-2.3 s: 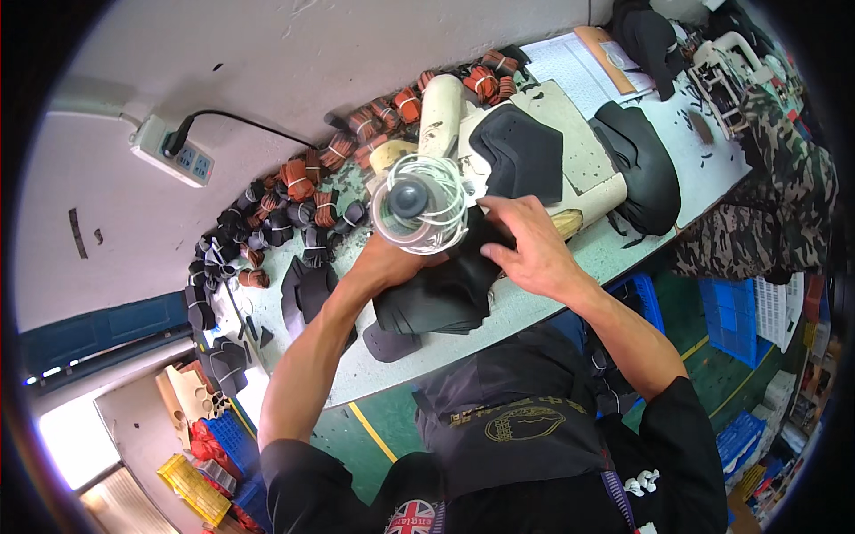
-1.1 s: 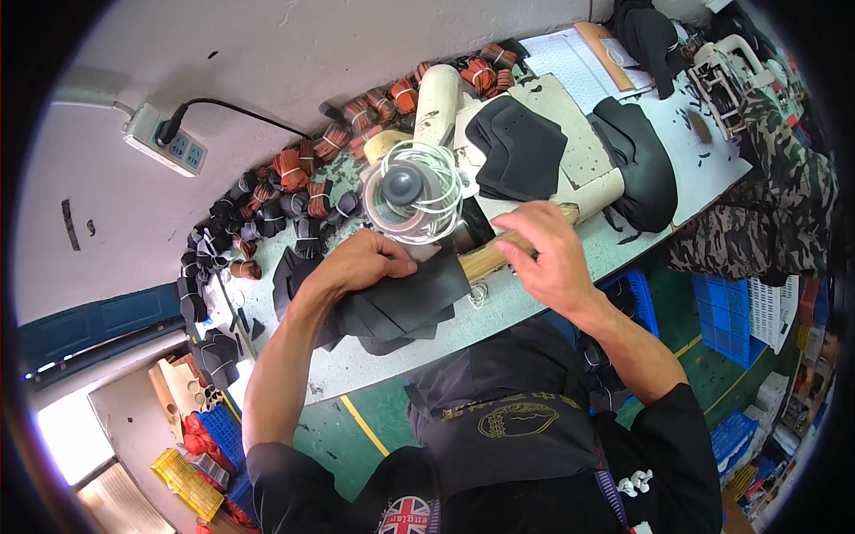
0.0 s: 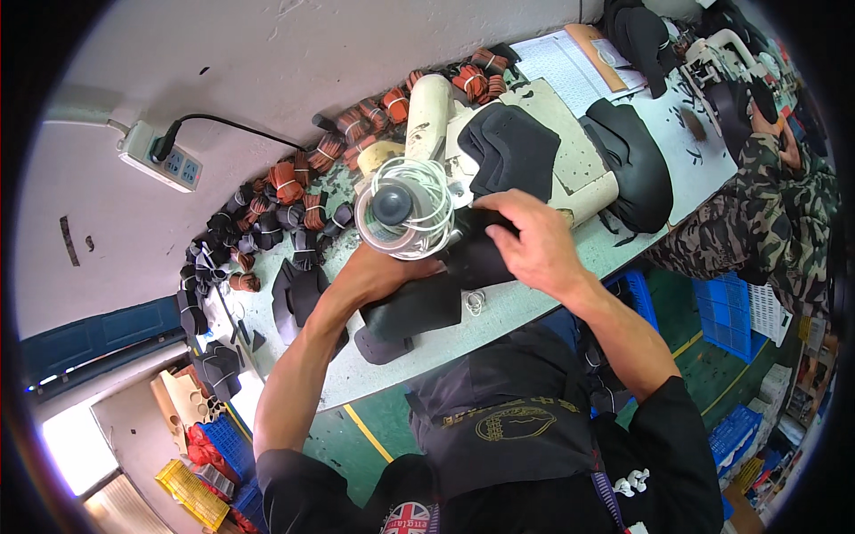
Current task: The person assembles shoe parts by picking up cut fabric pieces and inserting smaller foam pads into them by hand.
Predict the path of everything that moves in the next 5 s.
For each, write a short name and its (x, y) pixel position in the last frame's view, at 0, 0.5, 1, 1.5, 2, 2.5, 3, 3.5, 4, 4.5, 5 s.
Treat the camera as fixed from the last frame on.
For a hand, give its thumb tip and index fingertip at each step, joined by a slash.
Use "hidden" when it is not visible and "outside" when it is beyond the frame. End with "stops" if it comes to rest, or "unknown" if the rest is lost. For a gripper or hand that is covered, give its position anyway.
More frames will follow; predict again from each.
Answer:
stack of black leather pieces: (382, 348) (382, 348) (382, 348) (382, 348) (384, 328) (394, 365) (451, 361) (453, 333) (461, 315) (477, 308) (488, 302)
small stack of black leather pieces: (413, 307) (392, 305) (415, 309) hidden hidden hidden hidden hidden hidden hidden hidden
black leather piece: hidden hidden hidden (491, 220) (508, 154) stops
left hand: (438, 273)/(431, 234) (416, 273)/(414, 261) (421, 286)/(414, 284) (412, 279)/(406, 282) (393, 341)/(361, 321) (373, 354)/(366, 330) (401, 314)/(397, 276) (422, 275)/(412, 272) (417, 278)/(409, 268) (421, 271)/(411, 264) (429, 265)/(415, 261)
right hand: (488, 229)/(483, 198) (485, 268)/(481, 233) (527, 215)/(520, 202) (519, 215)/(509, 200) (432, 350)/(430, 329) (400, 360)/(389, 330) (447, 332)/(444, 309) (472, 304)/(460, 298) (475, 305)/(469, 289) (482, 304)/(479, 280) (486, 304)/(484, 278)

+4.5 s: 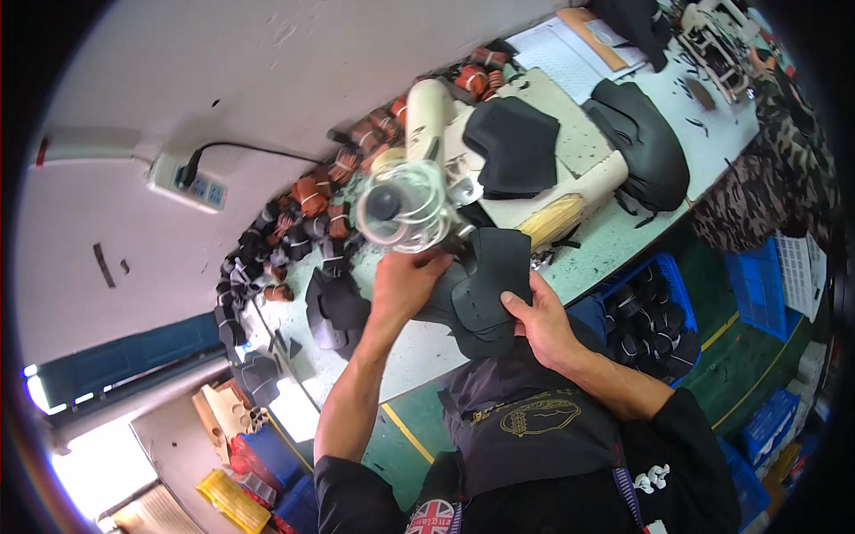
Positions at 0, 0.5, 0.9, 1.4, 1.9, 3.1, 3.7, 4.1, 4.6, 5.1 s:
stack of black leather pieces: (478, 294) (487, 287) (490, 280) (501, 281) (499, 274) (522, 416) (476, 367) (449, 316) (461, 297) (468, 291)
left hand: (442, 268)/(433, 262) (449, 261)/(437, 259) (447, 262)/(438, 254) (444, 272)/(436, 263) (445, 270)/(438, 266) (478, 394)/(476, 378) (460, 340)/(455, 317) (446, 272)/(438, 273) (445, 278)/(446, 269) (450, 270)/(450, 263)
right hand: (503, 296)/(499, 273) (506, 295)/(503, 270) (512, 291)/(510, 267) (514, 291)/(512, 267) (516, 293)/(512, 269) (498, 391)/(485, 368) (515, 356)/(511, 313) (507, 289)/(507, 274) (521, 293)/(522, 274) (529, 289)/(533, 266)

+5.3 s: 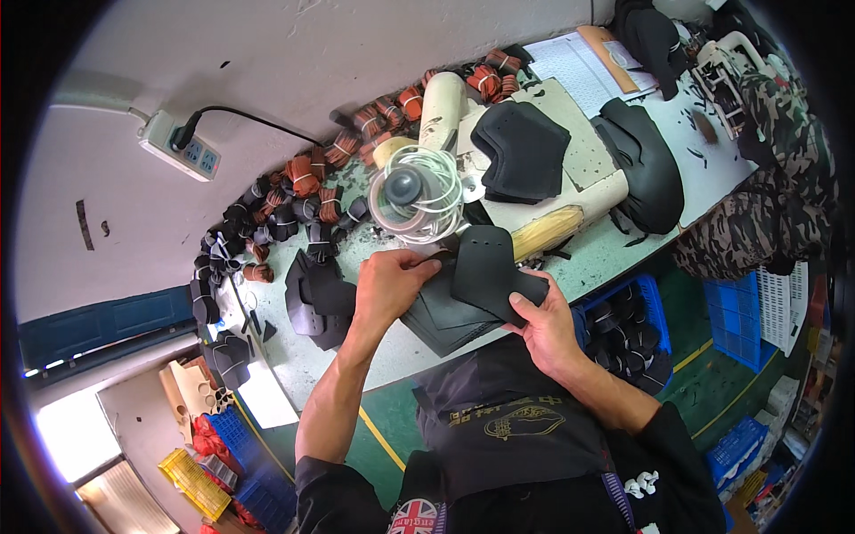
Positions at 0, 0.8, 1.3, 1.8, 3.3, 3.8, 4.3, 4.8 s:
stack of black leather pieces: (474, 290) (482, 288) (486, 285) (487, 277) (435, 321) (439, 310) (441, 308) (461, 290)
left hand: (435, 265)/(427, 259) (440, 263)/(433, 253) (450, 266)/(440, 262) (440, 263)/(427, 260) (433, 293)/(430, 275) (441, 262)/(436, 259) stops
right hand: (514, 295)/(521, 272) (525, 295)/(533, 273) (532, 296)/(540, 273) (531, 295)/(537, 269) (515, 259)/(512, 243) (514, 249)/(503, 212) (525, 265)/(515, 250) (521, 258)/(506, 249)

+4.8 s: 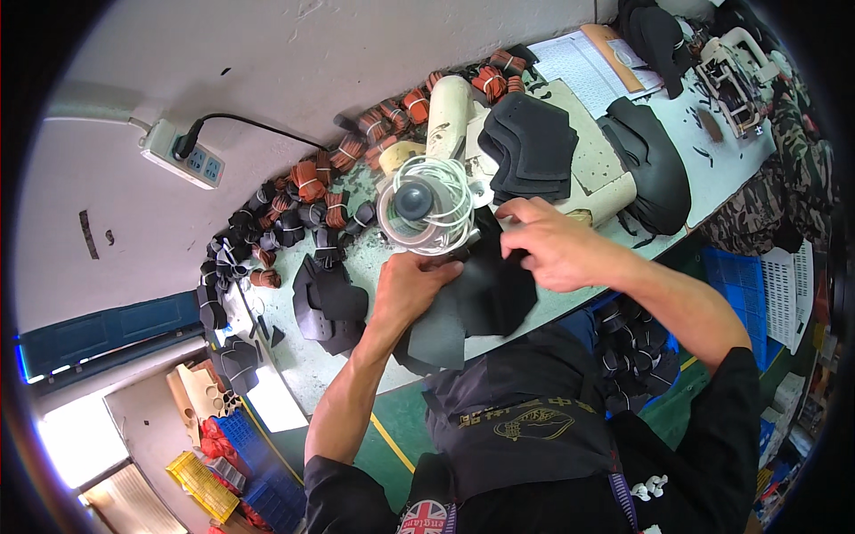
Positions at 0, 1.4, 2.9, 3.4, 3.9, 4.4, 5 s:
stack of black leather pieces: (468, 296) (468, 293) (492, 274) (449, 339) (477, 413) (479, 364) (413, 306)
left hand: (452, 268)/(445, 261) (450, 267)/(439, 265) (441, 266)/(437, 274) (435, 359)/(434, 348) (469, 415)/(470, 387) (474, 362)/(472, 329) (432, 277)/(431, 269)
right hand: (528, 263)/(512, 254) (527, 258)/(503, 247) (521, 277)/(499, 250) (478, 377)/(472, 320) (490, 405)/(482, 372) (493, 359)/(489, 317) (504, 271)/(502, 238)

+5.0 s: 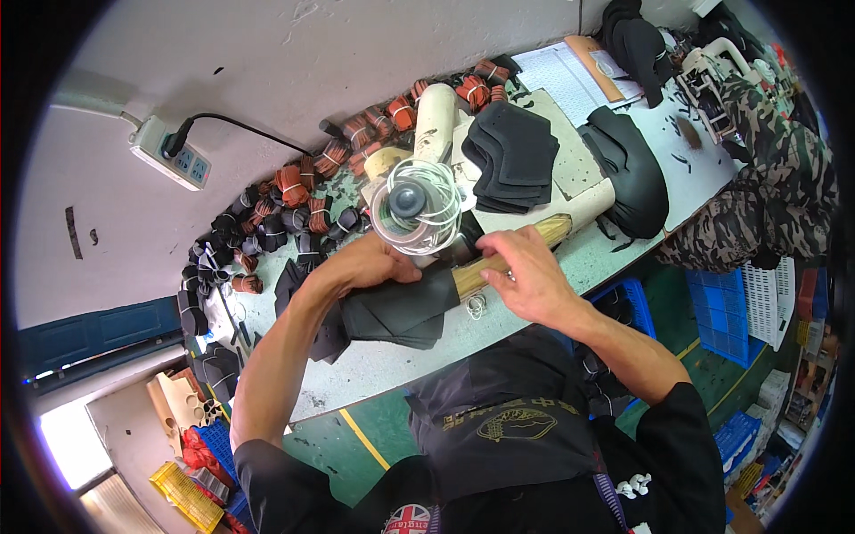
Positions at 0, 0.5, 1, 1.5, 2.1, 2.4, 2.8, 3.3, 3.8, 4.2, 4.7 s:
stack of black leather pieces: (398, 310) (409, 315) (423, 313) (417, 303) (398, 306) (434, 361) (454, 365) (413, 302) (403, 312) (420, 314) (394, 308)
left hand: (417, 281)/(416, 273) (422, 284)/(419, 283) (446, 280)/(445, 268) (430, 268)/(433, 235) (421, 268)/(418, 257) (441, 318)/(439, 318) (453, 340)/(453, 336) (433, 271)/(432, 238) (415, 284)/(412, 277) (443, 282)/(437, 255) (424, 275)/(425, 266)
right hand: (489, 275)/(487, 242) (546, 212)/(551, 196) (509, 235)/(505, 211) (491, 263)/(488, 223) (498, 266)/(496, 236) (522, 238)/(513, 208) (510, 243)/(507, 231) (485, 270)/(483, 232) (523, 227)/(520, 207) (507, 238)/(504, 210) (495, 273)/(492, 248)

